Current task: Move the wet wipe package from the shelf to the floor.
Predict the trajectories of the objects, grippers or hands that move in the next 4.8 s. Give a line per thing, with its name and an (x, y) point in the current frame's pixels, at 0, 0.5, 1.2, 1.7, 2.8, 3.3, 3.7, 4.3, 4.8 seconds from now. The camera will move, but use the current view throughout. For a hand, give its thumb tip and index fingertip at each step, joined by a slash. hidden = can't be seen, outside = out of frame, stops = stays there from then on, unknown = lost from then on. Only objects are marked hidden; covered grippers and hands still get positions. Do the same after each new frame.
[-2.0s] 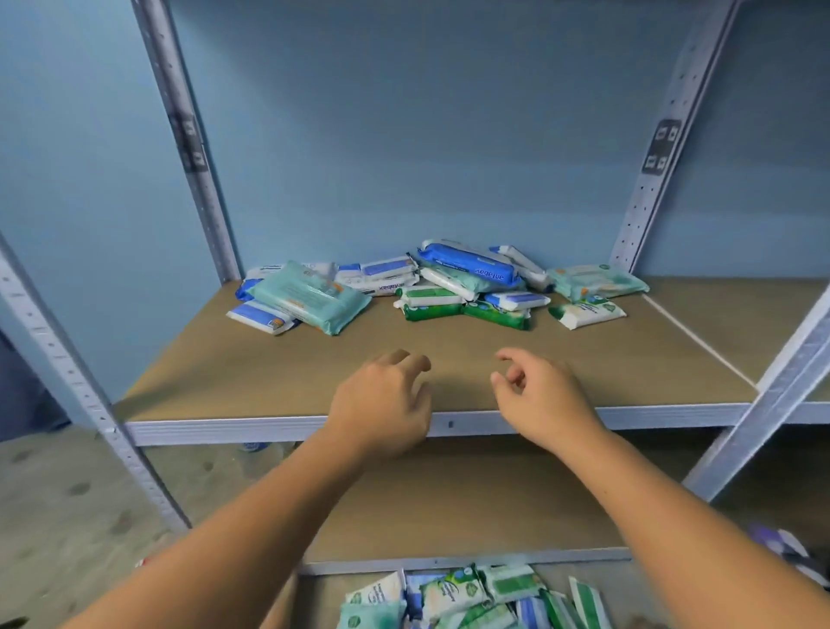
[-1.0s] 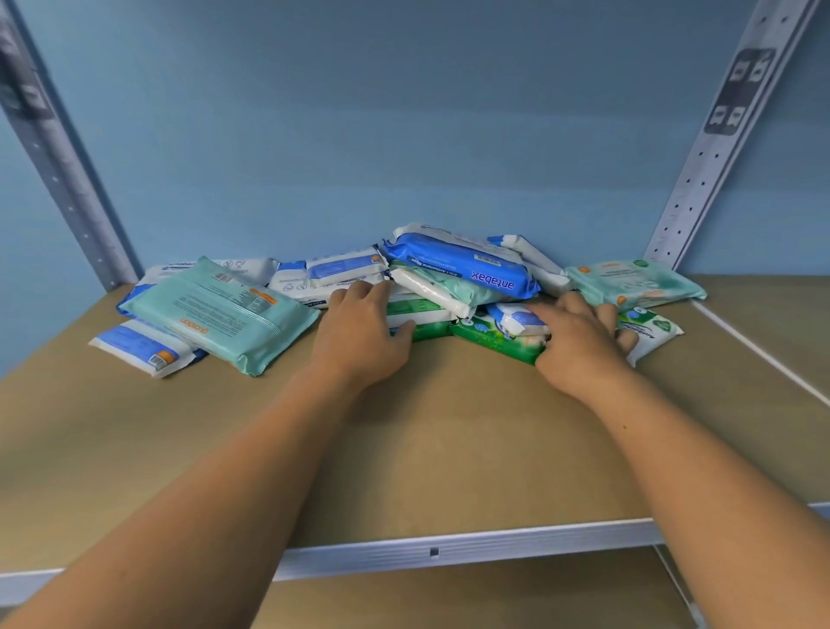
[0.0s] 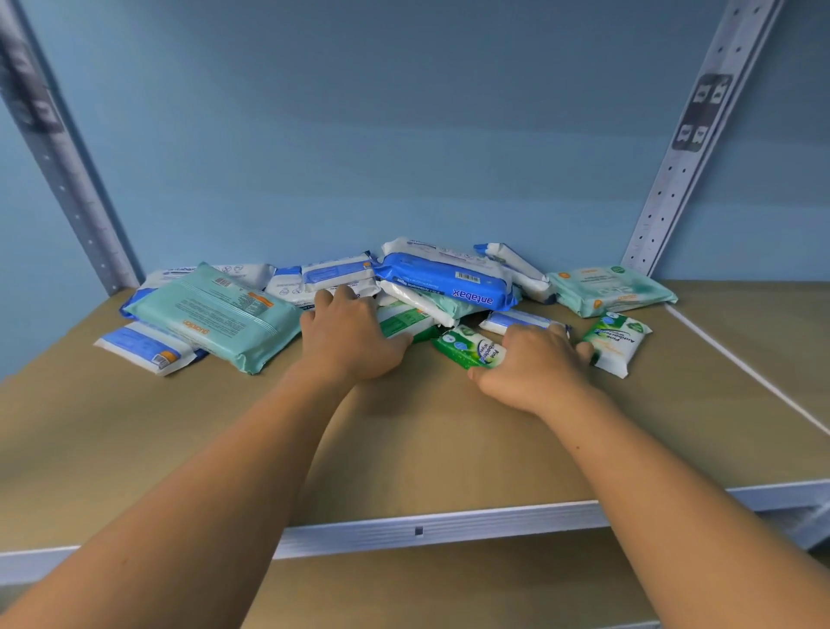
white wipe pack with green stripes: (396, 320) (394, 432) outside outside outside stops
green wipe pack with white label: (482, 353) (538, 423) outside outside outside stops
green wipe pack with white label: (423, 333) (423, 333) (423, 333) (423, 333) (423, 333) (423, 333) (402, 329) (404, 393) outside
green and white wipe pack: (613, 341) (613, 341) (613, 341) (613, 341) (613, 341) (613, 341) (615, 340) (639, 401) (657, 535)
left hand: (412, 330)/(371, 311) (393, 466)/(366, 407) outside outside outside/(498, 623) (465, 389)/(462, 355) (413, 353)/(394, 319) (421, 410)/(387, 372) outside/(443, 548)
right hand: (474, 365)/(504, 349) (520, 457)/(557, 431) outside outside (606, 602)/(590, 554) (610, 389)/(617, 356) (585, 356)/(594, 345) (622, 417)/(660, 396) (651, 570)/(670, 509)

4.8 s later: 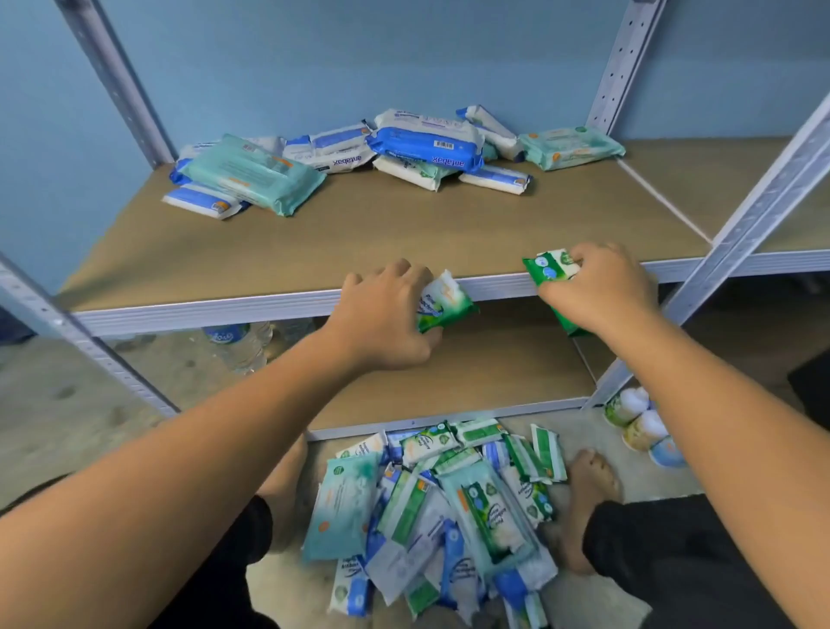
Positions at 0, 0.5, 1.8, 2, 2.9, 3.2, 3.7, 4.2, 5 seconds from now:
green wipe pack with white label: (431, 305) (404, 471) (438, 456) (440, 444) (432, 450) stops
green and white wipe pack: (560, 285) (533, 459) (526, 489) (527, 485) hidden hidden hidden hidden (524, 492)
large teal wipe pack: (254, 174) (254, 174) (254, 174) (254, 174) (254, 174) (254, 174) (274, 180) (282, 171) (212, 462)
large blue and white wipe pack: (427, 140) (427, 140) (427, 140) (427, 140) (427, 140) (427, 140) (416, 135) (434, 155) (361, 411)
left hand: (441, 330)/(427, 283) (420, 494)/(400, 452) (439, 468)/(445, 448) (439, 458)/(446, 433) (265, 266)/(287, 242) (265, 215)/(283, 177) (255, 200)/(297, 159) (286, 210)/(302, 133) (254, 457)/(217, 405)
right hand: (546, 289)/(566, 264) (520, 468)/(535, 428) (534, 487)/(532, 451) (525, 469)/(525, 440) (407, 257)/(396, 239) (400, 186)/(395, 151) (411, 157)/(406, 108) (419, 175)/(424, 117) (340, 441)/(347, 369)

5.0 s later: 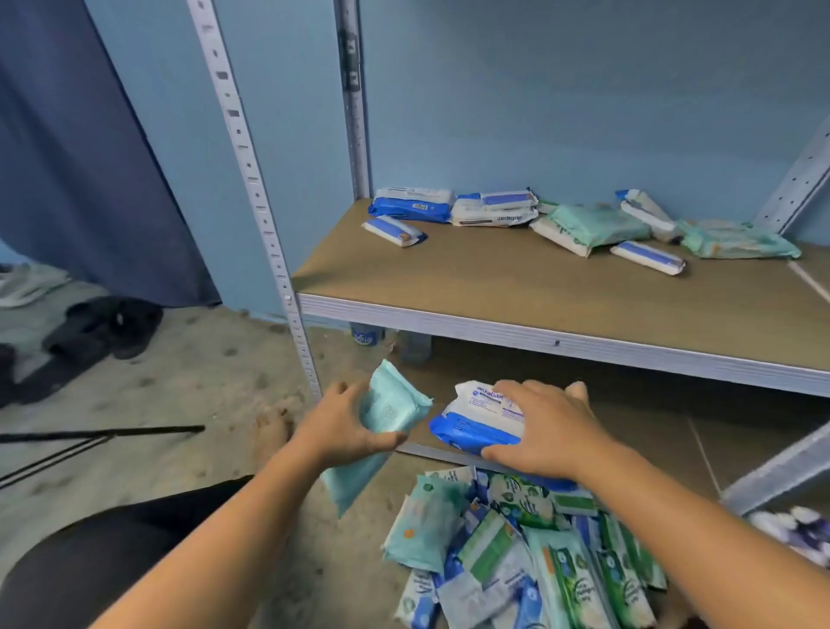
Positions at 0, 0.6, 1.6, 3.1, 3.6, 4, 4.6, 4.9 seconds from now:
large teal wipe pack: (372, 431) (354, 485) (359, 495) stops
large blue and white wipe pack: (499, 428) (413, 471) (428, 483) stops
small blue-striped wipe pack: (393, 231) (393, 231) (393, 231) (408, 229) (420, 223) (432, 229) (446, 420) (445, 566)
small blue-striped wipe pack: (507, 198) (507, 198) (507, 198) (502, 197) (493, 212) (505, 240) (558, 414) (549, 565)
left hand: (404, 438)/(376, 389) (376, 462)/(340, 449) (395, 453)/(392, 436) (406, 236)/(421, 217) (422, 234)/(421, 203) (431, 247)/(434, 211) (449, 439)/(443, 392) (451, 591)/(445, 541)
right hand: (481, 446)/(491, 389) (402, 480)/(417, 459) (446, 473)/(447, 456) (489, 220)/(485, 194) (489, 227)/(491, 211) (509, 252)/(508, 240) (539, 419)/(559, 402) (525, 575)/(550, 552)

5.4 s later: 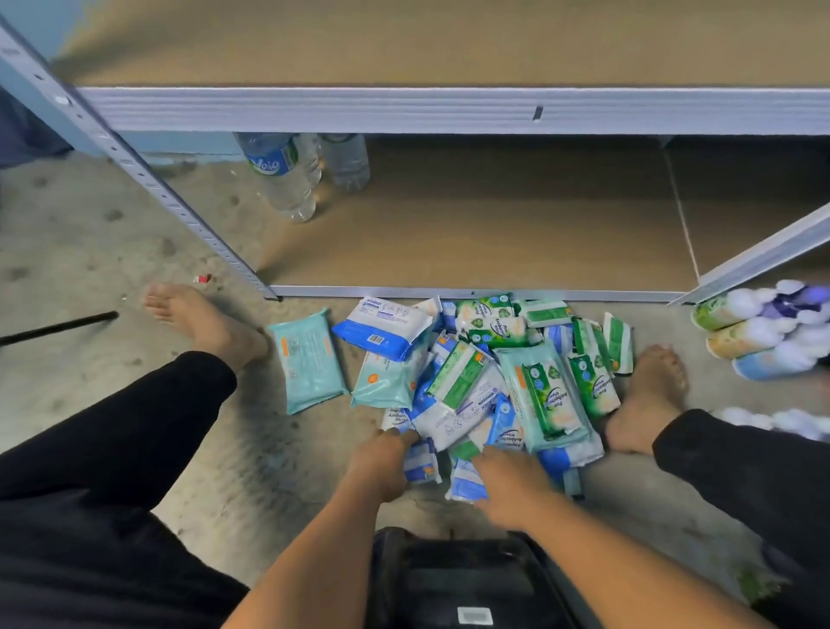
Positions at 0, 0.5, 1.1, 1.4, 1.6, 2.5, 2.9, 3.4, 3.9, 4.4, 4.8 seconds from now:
small blue-striped wipe pack: (411, 463) (397, 478) stops
small blue-striped wipe pack: (477, 481) (460, 486) (465, 494) stops
white wipe pack with green end: outside outside outside outside outside outside outside (539, 44) (418, 348) (427, 362) (431, 365)
small blue-striped wipe pack: outside outside outside outside outside outside outside (668, 53) (569, 330) (513, 381) (503, 379)
left hand: (407, 473)/(415, 438) (394, 484)/(401, 465) (418, 404)/(416, 388) (454, 281)/(460, 257) (475, 152)/(478, 148) outside outside (542, 96)/(510, 4) (416, 375)/(400, 335) (436, 379)/(413, 343) (434, 388)/(426, 360)
right hand: (478, 495)/(482, 469) (463, 501)/(463, 467) (478, 404)/(483, 387) (530, 243)/(523, 225) (612, 73)/(597, 65) outside outside (637, 79)/(651, 45) (542, 347)/(565, 324) (498, 391)/(528, 373) (488, 379)/(521, 357)

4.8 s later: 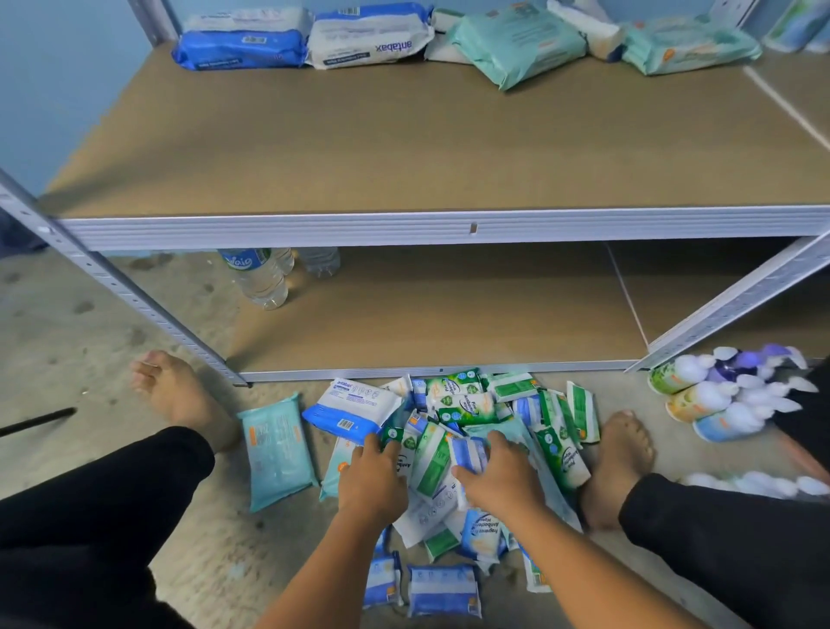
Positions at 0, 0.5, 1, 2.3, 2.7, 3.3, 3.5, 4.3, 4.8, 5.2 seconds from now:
small blue-striped wipe pack: (469, 463) (465, 487) stops
white wipe pack with green stripes: (446, 21) (446, 21) (446, 21) (462, 22) (460, 22) (428, 68) (417, 92) (417, 453) (423, 458) (423, 462)
small blue-striped wipe pack: outside outside outside outside (583, 13) (601, 47) (618, 68) (529, 443) (504, 460) (496, 470)
left hand: (404, 475)/(395, 444) (399, 467)/(398, 437) (467, 286)/(478, 237) (453, 27)/(447, 25) (454, 36)/(454, 18) (424, 102)/(410, 63) (429, 122)/(402, 73) (427, 464)/(402, 431) (427, 468)/(413, 431) (424, 467)/(416, 433)
right hand: (456, 462)/(488, 436) (469, 460)/(475, 434) (559, 267)/(550, 245) (593, 28)/(577, 16) (579, 43)/(587, 12) (566, 82)/(602, 46) (578, 99)/(619, 60) (503, 454)/(536, 437) (484, 466)/(520, 449) (498, 480)/(517, 457)

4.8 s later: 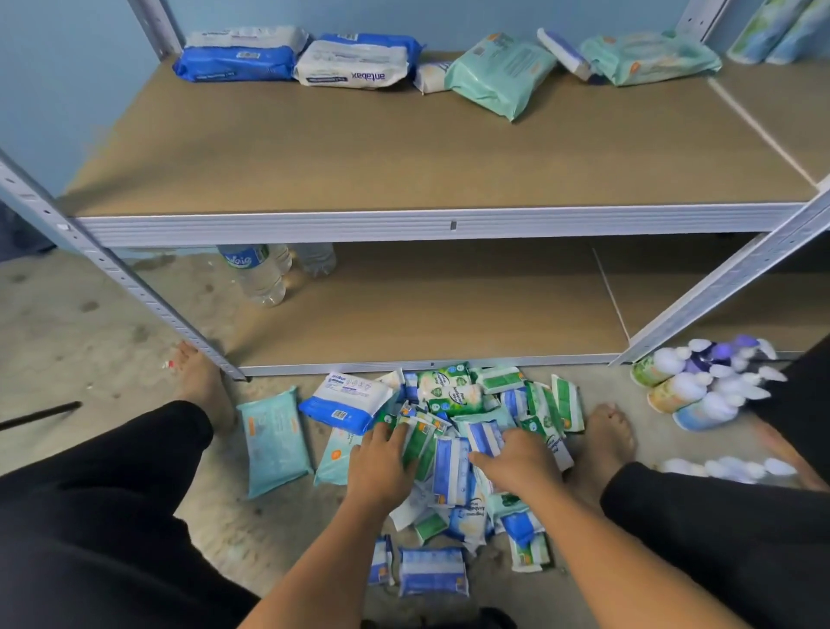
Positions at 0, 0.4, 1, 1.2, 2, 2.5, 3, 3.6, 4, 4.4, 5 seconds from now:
white wipe pack with blue end: (433, 76) (433, 76) (433, 76) (433, 76) (447, 64) (448, 73) (443, 28) (438, 116) (408, 327) (427, 433) (425, 433)
small blue-striped wipe pack: (565, 54) (565, 54) (565, 54) (565, 54) (565, 54) (573, 74) (586, 91) (581, 138) (546, 276) (531, 422) (544, 450)
left hand: (417, 453)/(404, 419) (413, 452)/(407, 421) (437, 368)/(444, 329) (457, 283)/(461, 264) (433, 78)/(447, 44) (469, 85)/(456, 55) (454, 37)/(432, 1) (448, 140)/(427, 90) (425, 360)/(399, 321) (444, 448)/(413, 422) (455, 455)/(442, 417)
right hand: (469, 450)/(505, 435) (483, 463)/(502, 442) (523, 350)/(526, 343) (566, 263)/(564, 258) (575, 73)/(588, 44) (570, 78)/(575, 83) (573, 89)/(610, 80) (572, 142)/(595, 151) (537, 287)/(556, 287) (513, 435)/(543, 433) (532, 464)/(557, 467)

